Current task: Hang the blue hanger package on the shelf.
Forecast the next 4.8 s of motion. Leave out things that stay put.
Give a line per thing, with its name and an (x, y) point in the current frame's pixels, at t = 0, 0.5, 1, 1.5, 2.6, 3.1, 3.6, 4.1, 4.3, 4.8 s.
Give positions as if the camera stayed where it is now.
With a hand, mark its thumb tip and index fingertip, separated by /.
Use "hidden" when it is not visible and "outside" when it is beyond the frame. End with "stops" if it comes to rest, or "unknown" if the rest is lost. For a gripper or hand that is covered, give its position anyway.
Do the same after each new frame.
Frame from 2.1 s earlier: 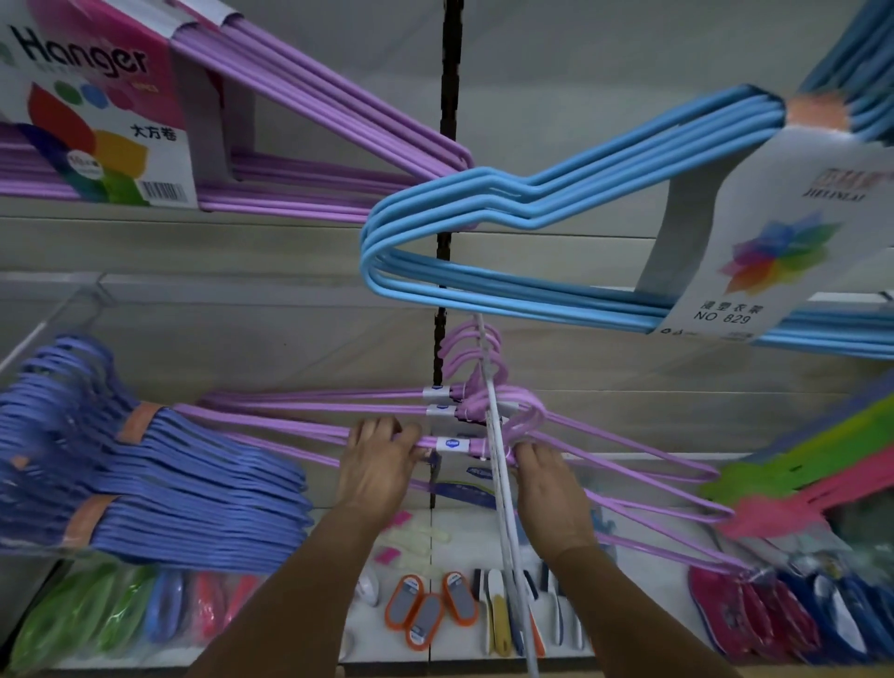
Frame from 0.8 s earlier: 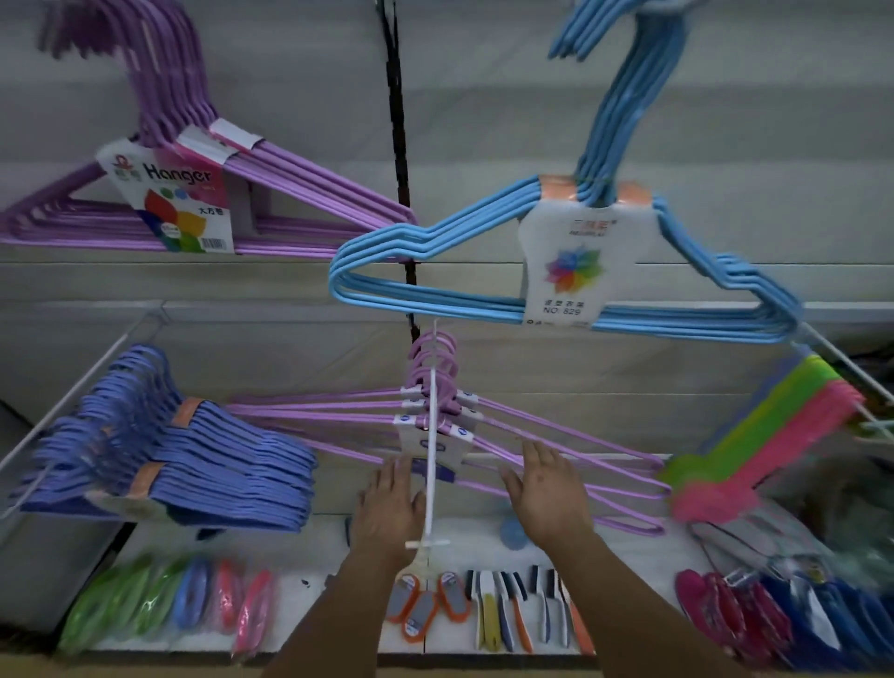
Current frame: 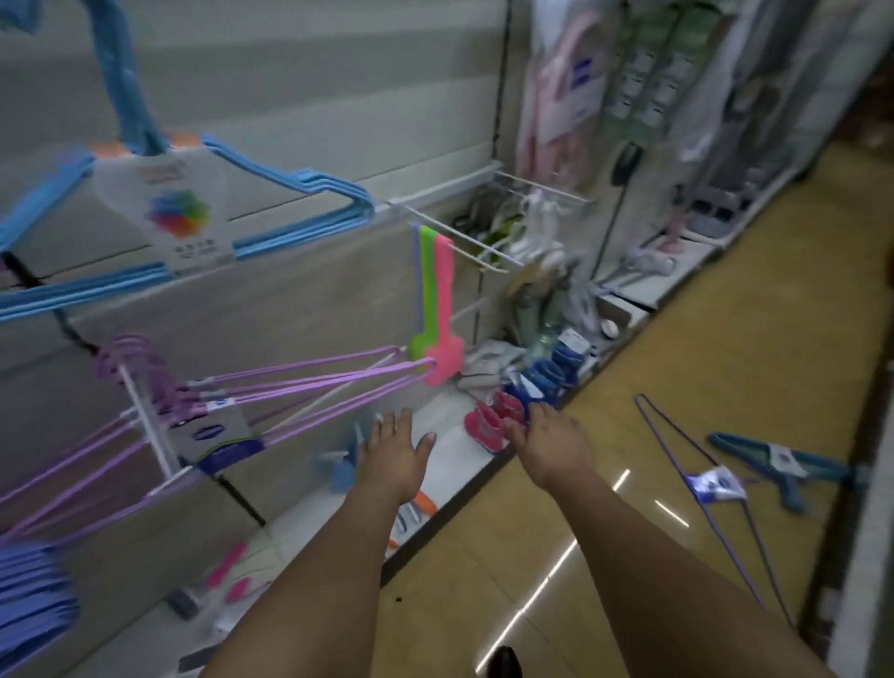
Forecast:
long periwinkle blue hanger package: (717, 486) (717, 486) (717, 486) (717, 486) (717, 486) (717, 486) (712, 481) (715, 469) (714, 465) (751, 397)
left hand: (428, 429)/(406, 403) (660, 421)/(632, 388) (844, 423)/(812, 391) (879, 374)/(856, 352) (748, 448)/(735, 438) (721, 489)/(716, 481) (718, 489)/(708, 482) (712, 449)/(720, 434) (711, 447)/(711, 447) (734, 379)/(736, 381)
right hand: (507, 415)/(531, 416) (762, 448)/(783, 464) outside outside (801, 461)/(809, 470) (743, 490)/(747, 497) (737, 489)/(741, 497) (727, 475)/(724, 479) (724, 469)/(723, 473) (768, 401)/(764, 392)

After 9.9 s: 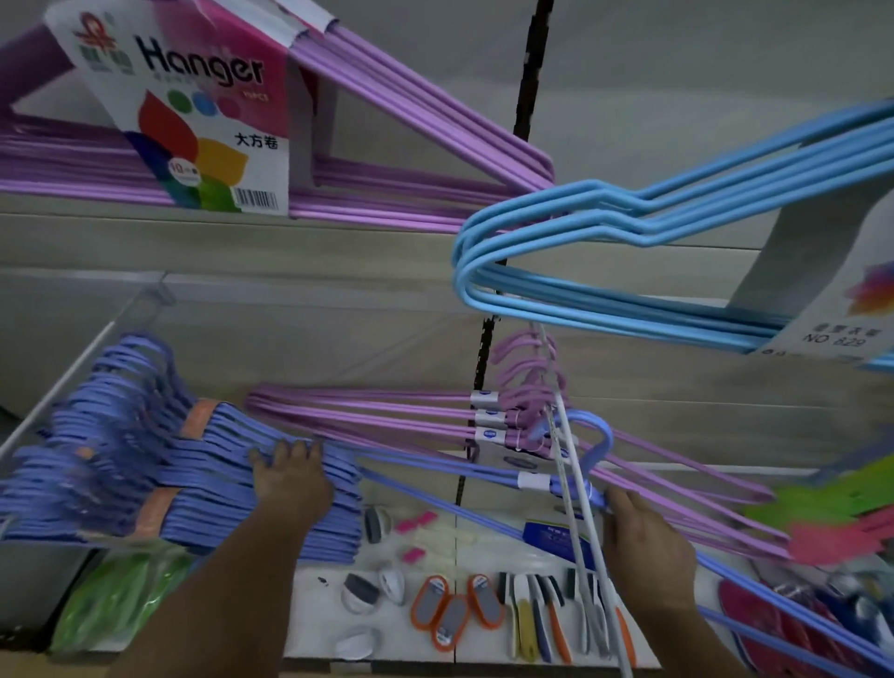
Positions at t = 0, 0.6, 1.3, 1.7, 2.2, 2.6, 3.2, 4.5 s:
long periwinkle blue hanger package: (562, 514) (571, 508) (519, 488) (523, 482) (526, 488) (526, 488) (526, 488) hidden
left hand: (329, 472)/(311, 434) (449, 464)/(457, 408) (486, 472)/(494, 432) (505, 484)/(487, 432) (536, 527)/(505, 466) outside/(787, 616) unknown
right hand: (613, 513)/(606, 496) (631, 545)/(626, 527) (573, 486)/(555, 462) (577, 479)/(567, 448) (621, 523)/(643, 486) outside unknown

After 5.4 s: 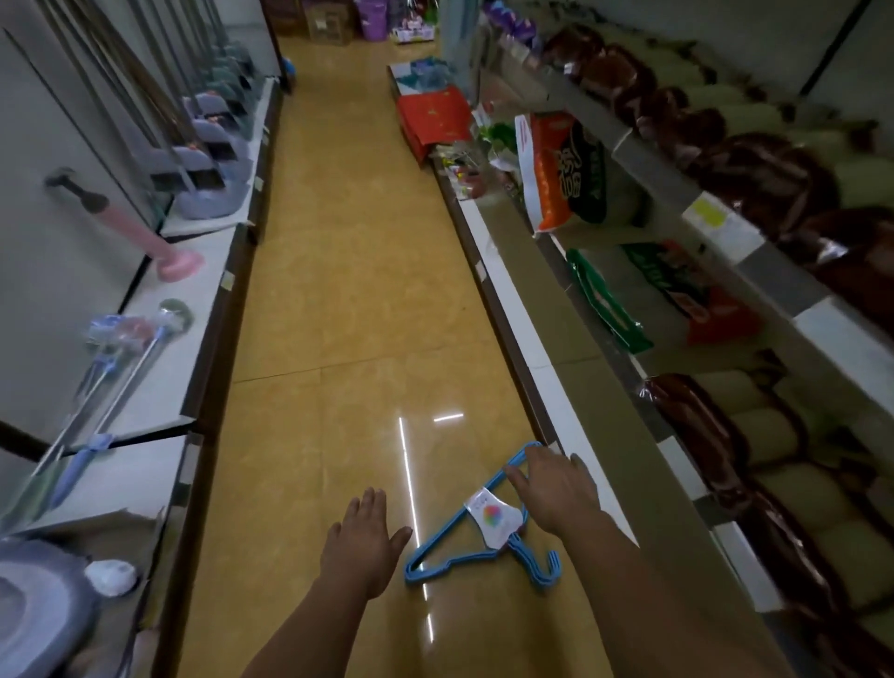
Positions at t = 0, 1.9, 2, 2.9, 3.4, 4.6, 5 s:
light blue hanger bundle with flower label: (493, 517) hidden (474, 505) (160, 446) outside hidden hidden

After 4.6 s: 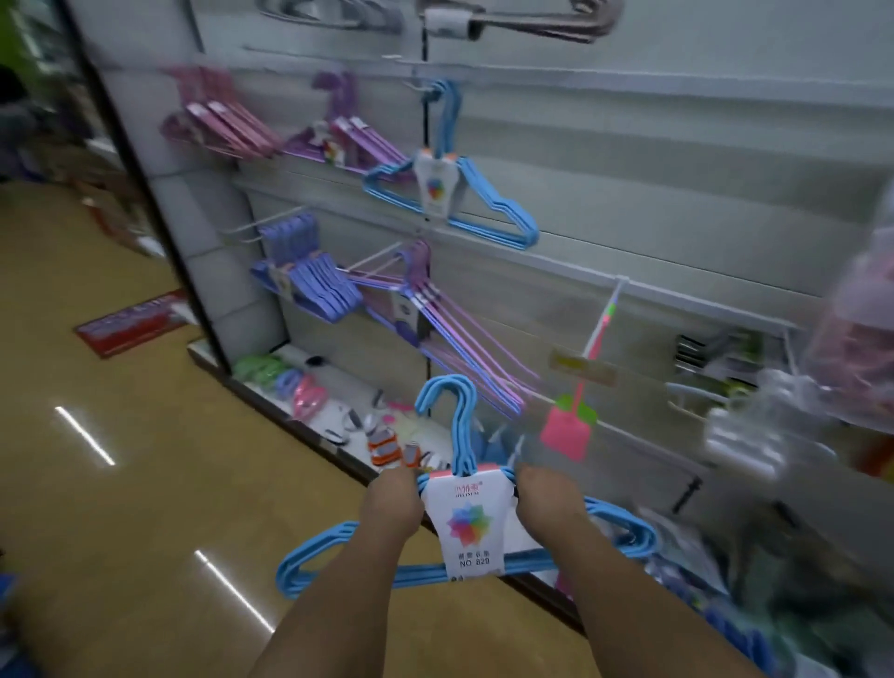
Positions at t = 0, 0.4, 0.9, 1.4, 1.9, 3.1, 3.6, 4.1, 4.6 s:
light blue hanger bundle with flower label: (469, 523) (399, 434) (402, 313) (423, 222) (459, 200) (425, 196) (427, 196) (441, 195) (443, 194)
left hand: (407, 490)/(413, 486) (341, 412)/(353, 407) (350, 282)/(361, 282) (382, 184)/(399, 175) (422, 154)/(437, 147) (408, 159)/(411, 122) (421, 84)/(438, 85) (433, 84)/(449, 91) (432, 88)/(445, 86)
right hand: (526, 491)/(519, 475) (445, 392)/(439, 383) (439, 277)/(439, 271) (451, 195)/(453, 190) (489, 180)/(490, 169) (409, 144)/(446, 122) (439, 94)/(469, 91) (453, 89)/(478, 93) (455, 100)/(476, 103)

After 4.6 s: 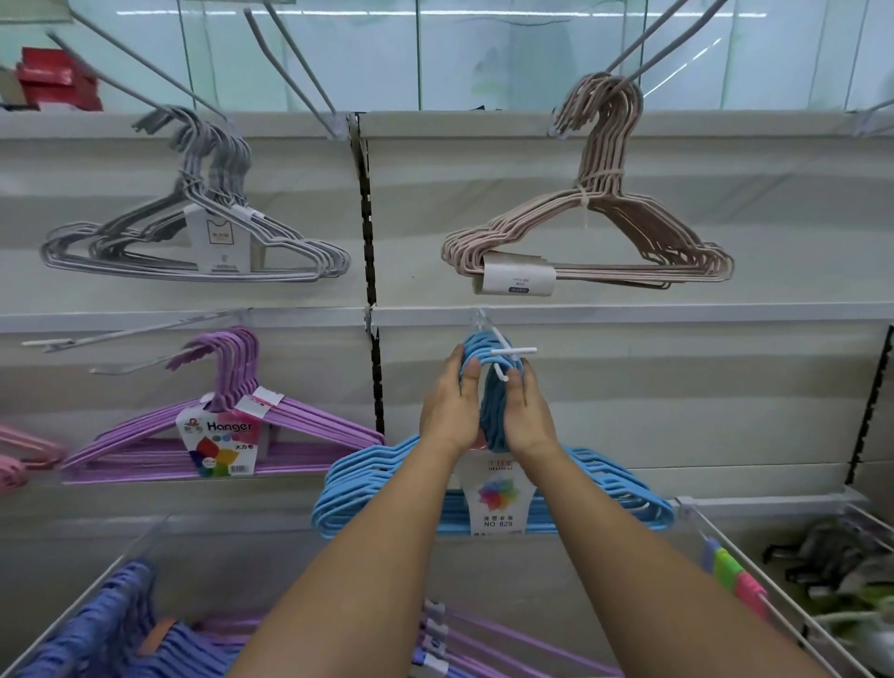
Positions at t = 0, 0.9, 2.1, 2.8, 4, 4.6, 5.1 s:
long pink hanger package: (436, 649) (436, 649) (436, 649) (436, 649) (420, 639) (415, 622) (419, 616)
long periwinkle blue hanger package: (433, 667) (433, 667) (433, 667) (433, 667) outside (412, 646) (421, 642)
light blue hanger bundle with flower label: (489, 472) (460, 474) stops
purple hanger bundle with Hanger label: (221, 440) (231, 438) (258, 427) (223, 440) stops
left hand: (472, 354)/(462, 342) (177, 405)/(181, 405) (226, 393)/(232, 376) (224, 491)/(215, 455) (396, 638)/(391, 600) (396, 627)/(393, 587) (408, 619)/(395, 582)
right hand: (511, 365)/(513, 357) (301, 417)/(309, 419) (269, 403)/(285, 401) (284, 477)/(303, 448) outside/(455, 635) (458, 638)/(453, 600) (456, 638)/(458, 588)

